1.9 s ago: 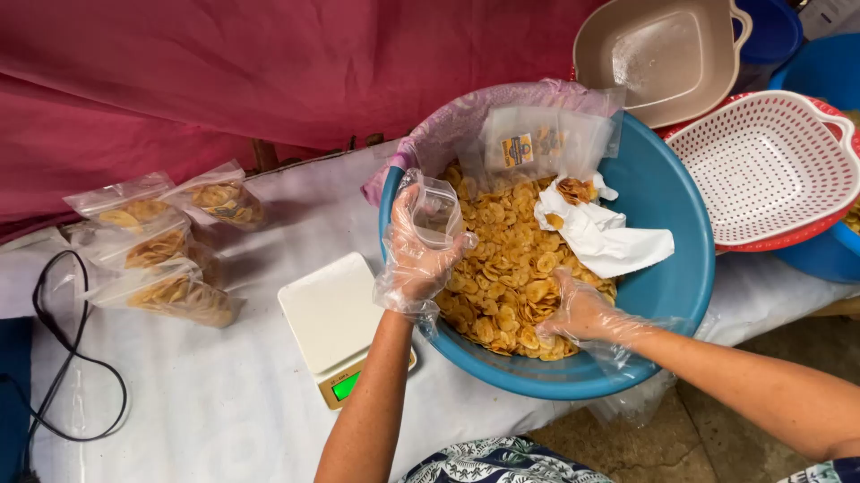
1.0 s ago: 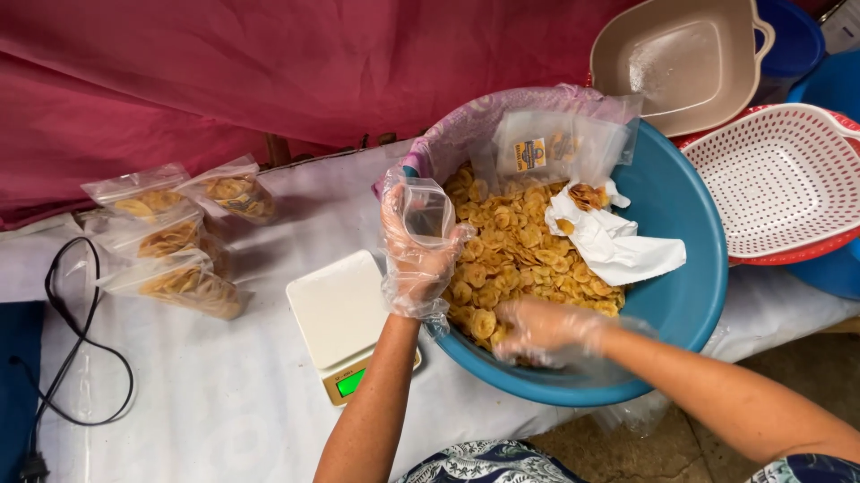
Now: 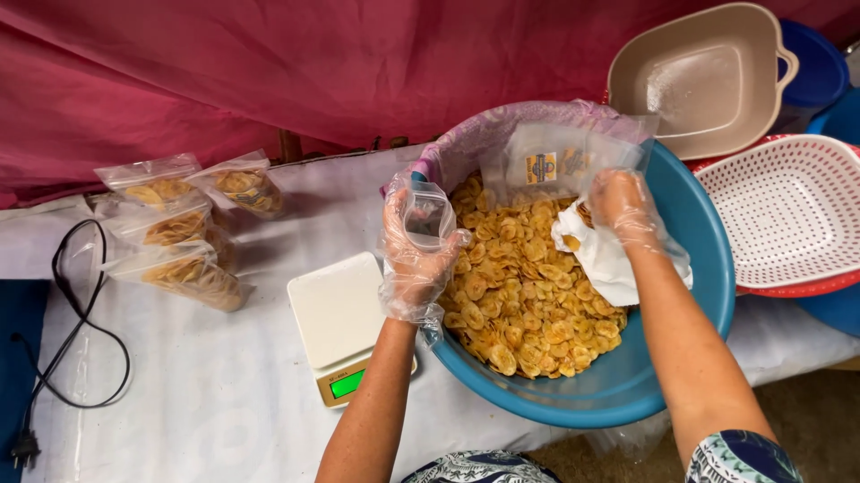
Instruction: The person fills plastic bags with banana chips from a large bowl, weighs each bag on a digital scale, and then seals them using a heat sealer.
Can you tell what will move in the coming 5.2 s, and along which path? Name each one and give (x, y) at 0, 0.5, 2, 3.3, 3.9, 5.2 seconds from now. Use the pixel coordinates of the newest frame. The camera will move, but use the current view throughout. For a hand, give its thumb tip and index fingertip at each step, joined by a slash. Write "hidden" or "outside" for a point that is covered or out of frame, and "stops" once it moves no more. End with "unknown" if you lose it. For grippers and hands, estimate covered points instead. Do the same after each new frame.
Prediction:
clear zip bag with yellow label: (426, 220) (433, 221) (431, 226) (427, 226) (442, 238) (433, 224)
right hand: (592, 187)/(593, 193) (453, 240)/(459, 241) (512, 329)/(463, 287) (517, 319)/(480, 293) (518, 289)/(517, 275) (500, 331)/(494, 324)

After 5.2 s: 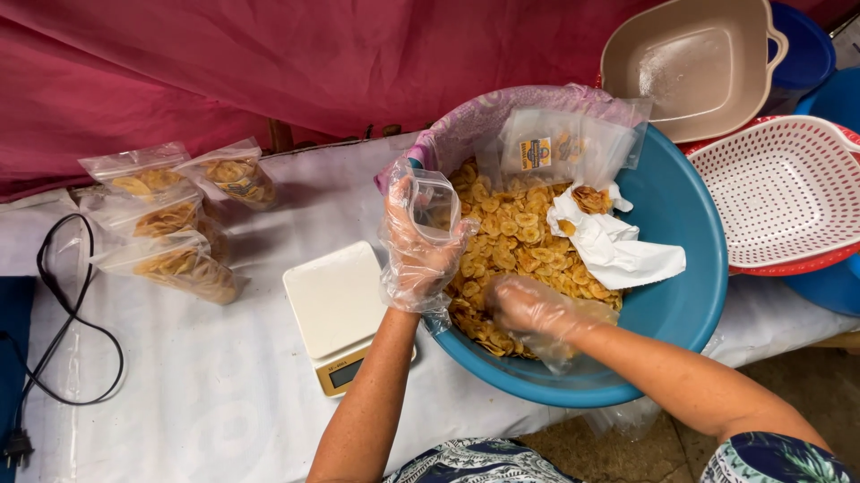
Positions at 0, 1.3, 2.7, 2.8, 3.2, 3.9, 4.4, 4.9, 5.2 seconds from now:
clear zip bag with yellow label: (433, 208) (424, 208) (431, 204) (431, 202) (440, 204) (448, 210) (447, 210) (452, 209) (467, 215)
left hand: (469, 225)/(409, 175) (456, 221)/(401, 178) (466, 224)/(411, 172) (465, 225)/(410, 174) (486, 235)/(409, 163) (482, 239)/(434, 185) (487, 242)/(427, 174) (484, 238)/(436, 183) (503, 248)/(459, 181)
right hand: (499, 316)/(493, 310) (468, 212)/(465, 200) (609, 185)/(609, 186) (567, 198)/(564, 196) (469, 291)/(467, 235) (527, 350)/(517, 263) (504, 264)/(493, 226) (485, 322)/(470, 251) (486, 303)/(479, 254)

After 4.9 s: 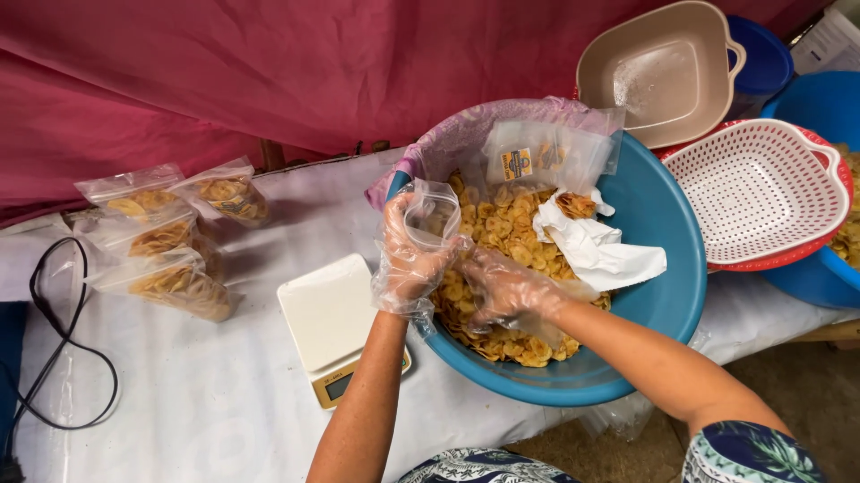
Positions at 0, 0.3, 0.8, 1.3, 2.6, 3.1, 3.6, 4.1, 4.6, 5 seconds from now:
clear zip bag with yellow label: (433, 216) (447, 220) (478, 212) (506, 216) (509, 218) (503, 215) (509, 197) (532, 176) (516, 186) (514, 193)
handful of banana chips: hidden hidden (532, 239) (531, 190) (530, 203) hidden hidden hidden hidden hidden
left hand: (464, 241)/(416, 193) (482, 249)/(437, 190) (500, 246)/(464, 180) (516, 247)/(486, 187) (518, 259)/(486, 188) (519, 251)/(482, 186) (504, 262)/(463, 167) (496, 269)/(446, 174) (451, 204)/(454, 220) (450, 222)/(450, 224)
right hand: (472, 324)/(454, 257) (472, 306)/(463, 260) (529, 231)/(522, 215) (524, 216)/(521, 174) (516, 174)/(515, 161) (525, 172)/(519, 148) (560, 176)/(557, 148) (598, 142)/(583, 135) (564, 154)/(557, 151) (565, 162)/(553, 155)

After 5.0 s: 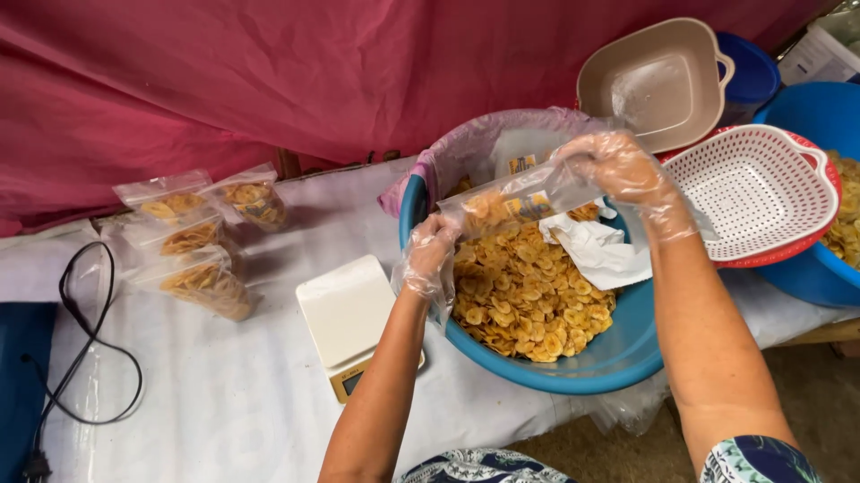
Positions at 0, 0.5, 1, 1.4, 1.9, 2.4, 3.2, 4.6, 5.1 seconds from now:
clear zip bag with yellow label: (517, 200) (489, 210) (461, 207) (434, 191) (426, 196) (434, 198) (502, 215) (514, 217) (480, 208)
handful of banana chips: hidden hidden hidden hidden hidden hidden (551, 186) (520, 215) hidden
left hand: (457, 227)/(456, 230) (519, 252)/(459, 158) (492, 227)/(458, 184) (470, 215)/(420, 166) (462, 213)/(411, 167) (475, 226)/(416, 169) (518, 234)/(474, 170) (524, 251)/(489, 176) (500, 243)/(448, 164)
right hand: (565, 171)/(554, 165) (494, 199)/(493, 190) (491, 189)/(488, 194) (475, 330)/(436, 285) (482, 269)/(470, 232) (463, 285)/(465, 253) (556, 195)/(550, 172) (540, 179)/(543, 158) (491, 219)/(487, 211)

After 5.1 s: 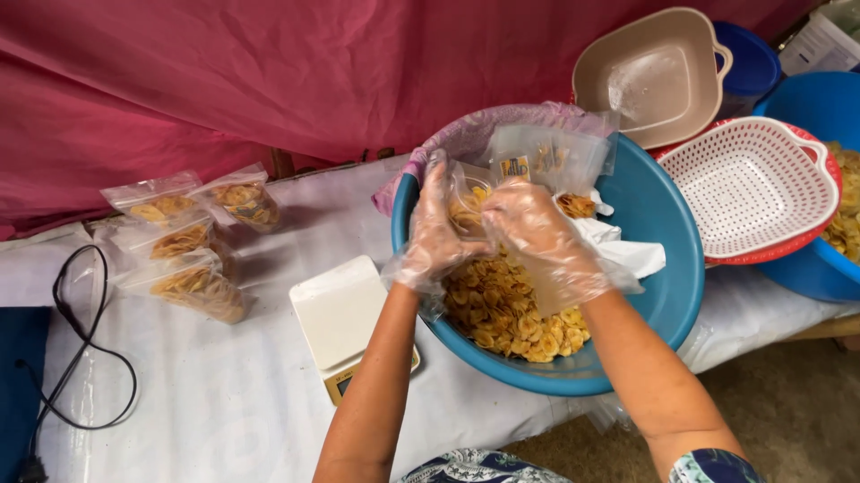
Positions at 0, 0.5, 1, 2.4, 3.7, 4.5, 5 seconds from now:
clear zip bag with yellow label: (472, 204) (487, 217) (494, 187) (448, 213) (513, 219) (484, 236) (492, 218)
left hand: (493, 240)/(438, 160) (447, 212)/(455, 202) (498, 237)/(450, 161) (464, 224)/(447, 160) (521, 251)/(497, 189) (480, 259)/(485, 189) (454, 222)/(465, 215)
right hand: (483, 215)/(480, 207) (516, 203)/(508, 193) (519, 191)/(515, 191) (495, 310)/(487, 298) (528, 197)/(544, 194) (516, 235)/(499, 217) (537, 208)/(530, 201)

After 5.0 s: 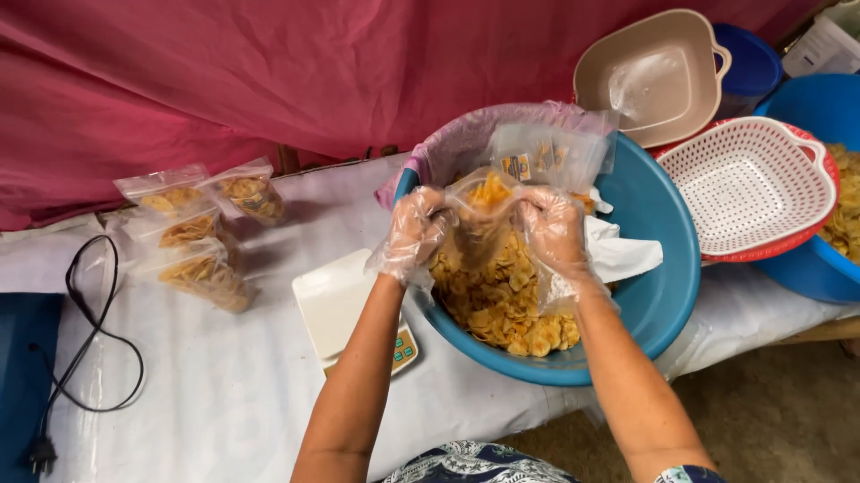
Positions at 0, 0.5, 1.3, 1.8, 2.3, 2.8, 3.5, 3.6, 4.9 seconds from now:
clear zip bag with yellow label: (481, 217) (502, 197) (483, 219) (339, 254) (321, 266) (313, 262) (299, 280) (302, 280) (309, 291)
left hand: (444, 223)/(455, 215) (456, 203)/(460, 194) (449, 229)/(448, 224) (305, 266)/(290, 261) (381, 375)/(341, 304) (372, 378)/(338, 304) (270, 294)/(263, 291) (275, 295)/(267, 292) (286, 300)/(276, 301)
right hand: (525, 206)/(518, 200) (558, 193)/(552, 184) (528, 215)/(527, 207) (379, 220)/(372, 218) (361, 231)/(351, 231) (354, 230)/(346, 231) (331, 251)/(319, 254) (334, 254)/(323, 255) (339, 268)/(335, 262)

